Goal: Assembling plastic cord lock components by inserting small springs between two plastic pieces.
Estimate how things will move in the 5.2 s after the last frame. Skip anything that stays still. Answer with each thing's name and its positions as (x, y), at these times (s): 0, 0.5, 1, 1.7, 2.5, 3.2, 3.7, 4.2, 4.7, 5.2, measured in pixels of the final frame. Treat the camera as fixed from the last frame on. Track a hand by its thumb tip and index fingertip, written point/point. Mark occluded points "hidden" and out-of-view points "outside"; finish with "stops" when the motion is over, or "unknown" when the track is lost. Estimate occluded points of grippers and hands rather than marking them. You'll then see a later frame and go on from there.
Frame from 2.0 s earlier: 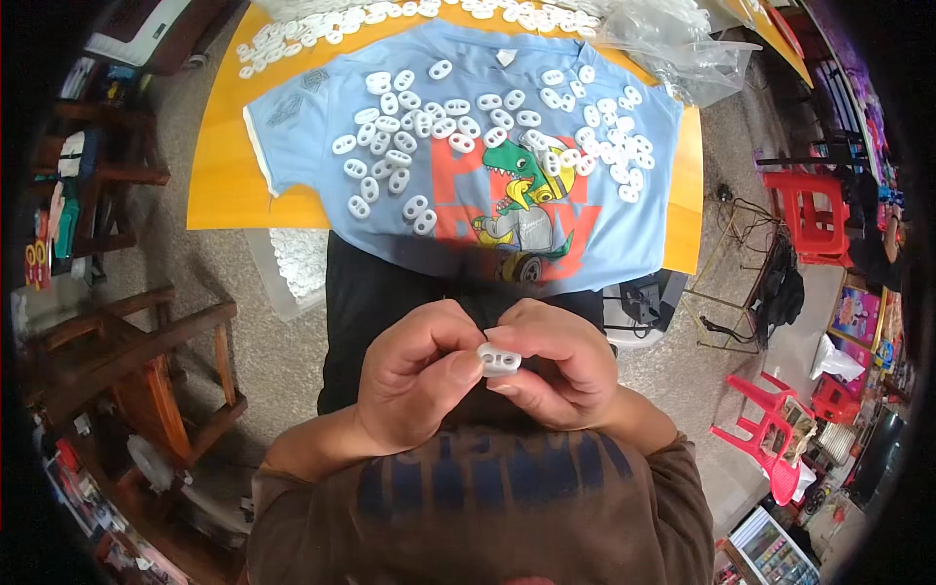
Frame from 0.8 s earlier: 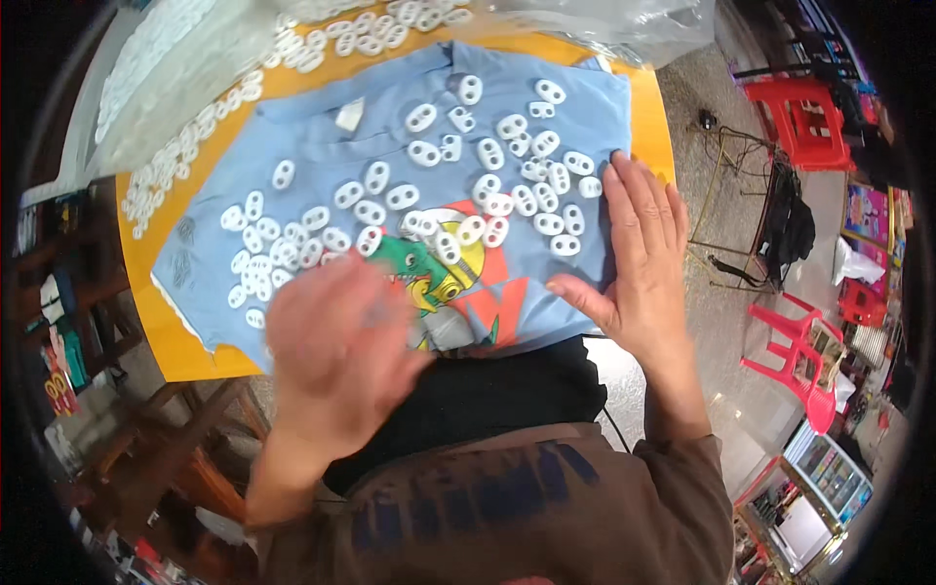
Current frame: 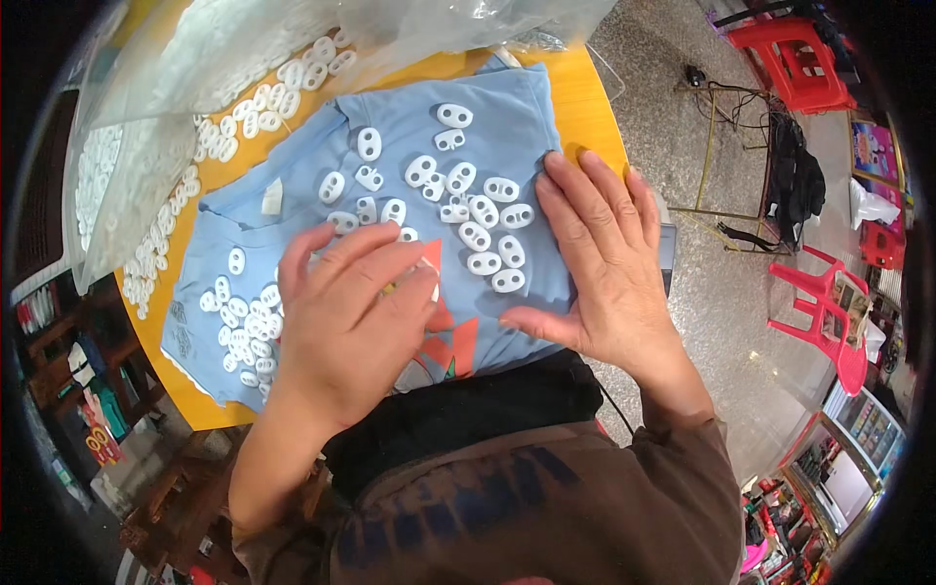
blue dinosaur T-shirt: (373, 249) (373, 249) (373, 249) (388, 265) (362, 305) (359, 274) stops
white cord lock plunger: hidden hidden hidden (190, 353) hidden hidden (184, 365) (172, 380) (188, 375) (193, 381)
left hand: (414, 308)/(426, 276) (429, 241)/(441, 220) (253, 379)/(233, 365) (193, 361)/(184, 356) (180, 371)/(163, 360) (197, 369)/(183, 360) (188, 370)/(176, 366) (176, 384)/(166, 378) (198, 376)/(174, 372) (215, 380)/(190, 372)
right hand: (516, 319)/(553, 184) (522, 312)/(548, 191) (534, 281)/(549, 192) (205, 291)/(185, 291) (191, 301)/(174, 299) (229, 340)/(205, 332) (220, 332)/(212, 325) (193, 345)/(187, 336) (171, 372)/(187, 369) (183, 378)/(195, 377)

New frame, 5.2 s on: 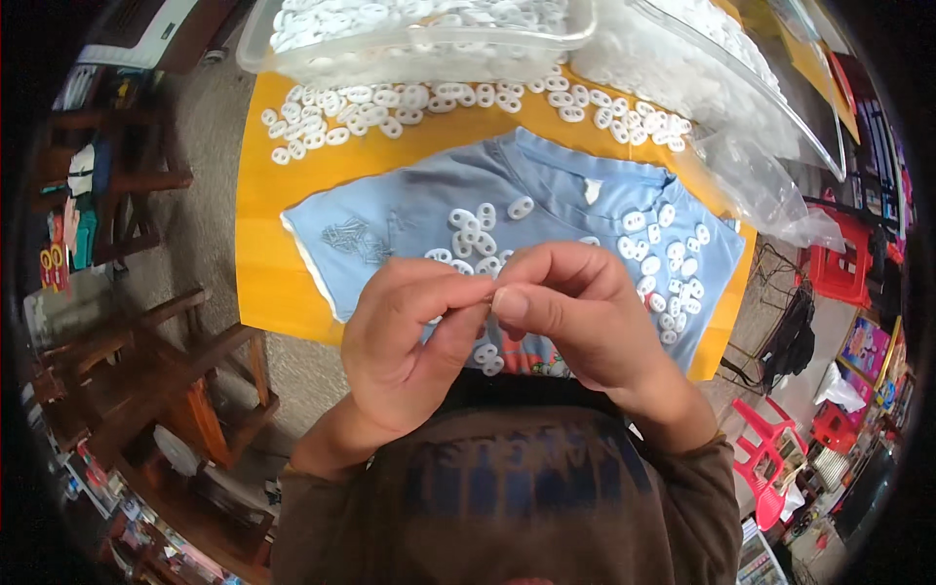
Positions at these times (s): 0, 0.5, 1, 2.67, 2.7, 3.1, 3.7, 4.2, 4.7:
white cord lock plunger: (482, 299) (546, 320) (562, 329) (565, 321) (565, 320) (573, 324) (577, 325) (562, 323) (542, 305)
small metal spring: hidden (558, 323) (564, 328) hidden hidden (584, 326) (591, 329) hidden hidden
left hand: (477, 306)/(477, 287) (534, 320)/(533, 298) (549, 331)/(543, 314) (556, 325)/(552, 310) (555, 325)/(552, 310) (556, 330)/(565, 313) (567, 339)/(566, 305) (553, 330)/(553, 316) (532, 305)/(530, 289)
right hand: (510, 296)/(494, 298) (575, 325)/(559, 322) (579, 332)/(566, 325) (580, 336)/(580, 326) (581, 336)/(582, 324) (590, 334)/(593, 315) (587, 343)/(598, 320) (587, 334)/(583, 323) (673, 240)/(681, 218)

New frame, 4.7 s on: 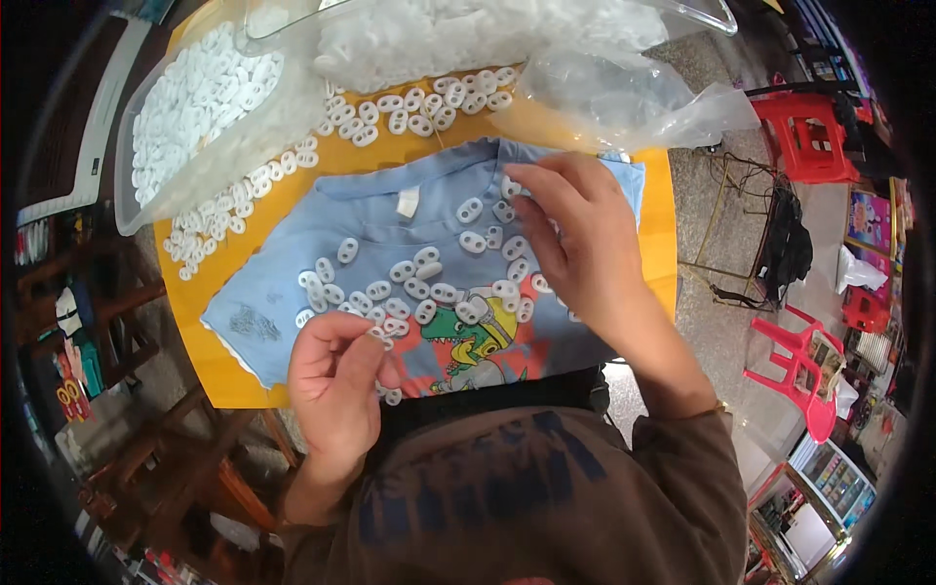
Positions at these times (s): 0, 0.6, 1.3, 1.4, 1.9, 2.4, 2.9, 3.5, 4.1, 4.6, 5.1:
white cord lock plunger: (380, 336) (389, 357) (403, 376) (410, 373) (415, 370) (418, 373) (424, 364) (424, 361) (425, 357) (431, 359) (441, 363)
small metal spring: hidden (403, 352) (399, 362) (406, 361) (414, 359) (415, 361) (424, 353) hidden hidden hidden hidden
white oval cord lock housing: (512, 186) (494, 254) (446, 333) (441, 347) (442, 351) (439, 344) (443, 344) (442, 342) (431, 347) (435, 347) (445, 353)
left hand: (367, 340)/(363, 326) (377, 357)/(376, 327) (383, 374)/(388, 343) (390, 371)/(394, 340) (399, 371)/(401, 345) (400, 372)/(402, 348) (407, 366)/(408, 340) (410, 364)/(411, 340) (414, 365)/(408, 342) (413, 378)/(407, 329) (421, 377)/(418, 319)
right hand: (527, 208)/(521, 180) (509, 248)/(500, 231) (463, 338)/(451, 306) (464, 346)/(447, 320) (470, 346)/(430, 305) (471, 341)/(438, 321) (478, 354)/(450, 313) (463, 357)/(444, 317) (454, 356)/(433, 330) (461, 359)/(431, 328) (457, 382)/(426, 324)

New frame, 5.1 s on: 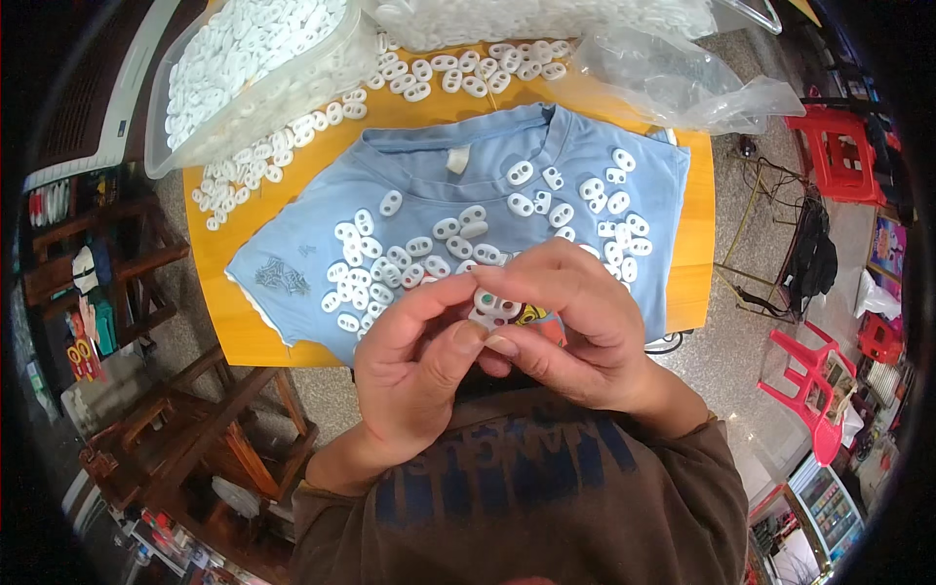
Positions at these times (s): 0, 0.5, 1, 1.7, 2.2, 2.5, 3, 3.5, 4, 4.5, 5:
white cord lock plunger: (486, 320) (493, 323) (500, 331) (507, 346) (501, 339) (501, 349) (476, 401) (488, 491) (508, 560) (487, 548) (484, 536)
white oval cord lock housing: (497, 304) (498, 309) (503, 314) (508, 334) (501, 332) (500, 338) (475, 390) (490, 485) (508, 558) (487, 547) (484, 534)
left hand: (464, 333)/(465, 273) (480, 343)/(472, 282) (491, 351)/(474, 289) (499, 364)/(477, 318) (498, 358)/(476, 322) (493, 369)/(474, 320) (419, 420)/(455, 364) (435, 504)/(467, 474) (447, 581)/(481, 549) outside outside
right hand: (502, 341)/(481, 272) (503, 340)/(477, 272) (519, 355)/(477, 284) (535, 362)/(487, 302) (530, 349)/(483, 306) (535, 372)/(477, 310) (496, 416)/(453, 372) (475, 490)/(469, 488) (494, 551)/(500, 570) (482, 544)/(477, 557) (477, 531)/(471, 546)

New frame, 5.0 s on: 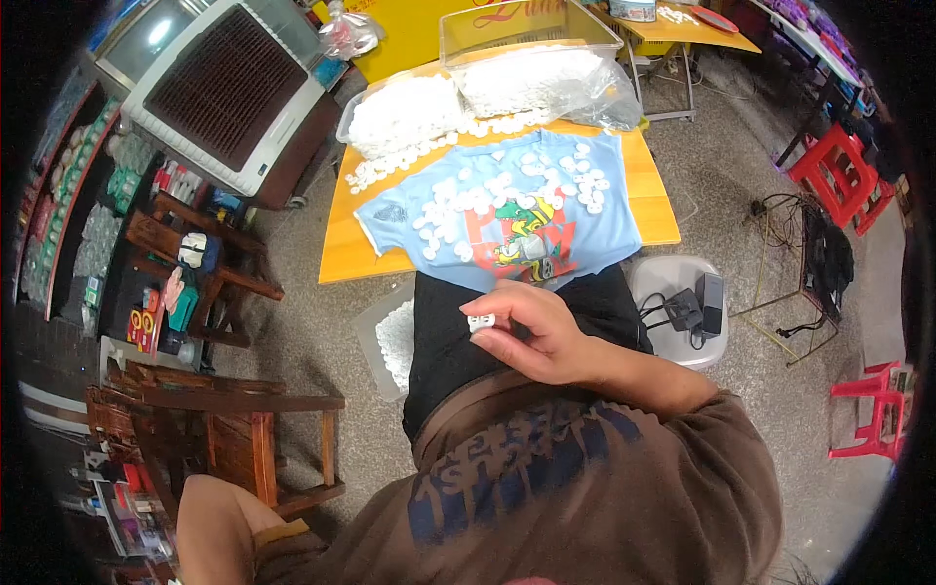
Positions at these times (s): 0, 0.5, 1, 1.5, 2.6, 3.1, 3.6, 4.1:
white cord lock plunger: (481, 325) (478, 328) (477, 329) (472, 329) hidden hidden (485, 322) (468, 348)
white oval cord lock housing: (481, 319) (478, 322) (477, 322) (472, 324) hidden hidden (483, 318) (467, 344)
left hand: outside outside outside outside (541, 581)/(582, 572) (485, 573)/(517, 574) (458, 352)/(471, 349) (455, 342)/(473, 351)
right hand: (476, 339)/(464, 311) (475, 343)/(469, 318) (474, 343)/(467, 319) (470, 343)/(459, 321) (488, 326)/(479, 310) (487, 332)/(477, 317) (487, 330)/(477, 314) (468, 355)/(452, 338)

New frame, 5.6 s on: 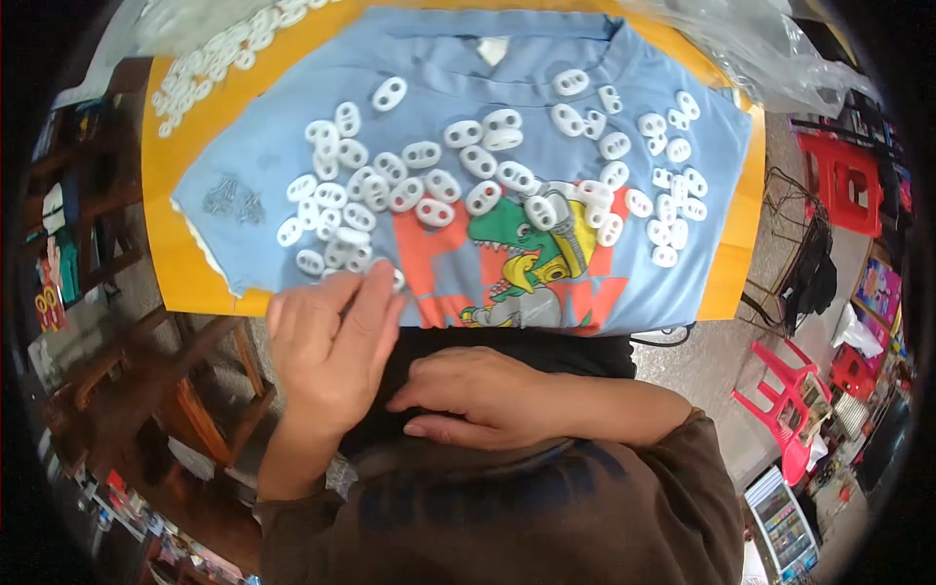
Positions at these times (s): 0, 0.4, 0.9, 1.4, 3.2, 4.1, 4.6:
white cord lock plunger: (663, 178) (663, 178) (663, 178) (663, 178) (434, 385) (421, 363) (455, 378)
white oval cord lock housing: (541, 212) (541, 212) (541, 212) (541, 212) (541, 212) (532, 214) (484, 342)
left hand: (389, 303)/(387, 266) (457, 270)/(484, 225) (499, 241)/(530, 205) (578, 215)/(601, 188) (423, 377)/(428, 367) (409, 364)/(410, 339) (442, 377)/(445, 357)
right hand: (417, 432)/(403, 409) (425, 430)/(411, 405) (477, 447)/(458, 420) (678, 258)/(699, 232) (608, 275)/(617, 246) (555, 251)/(557, 218) (521, 344)/(489, 324)

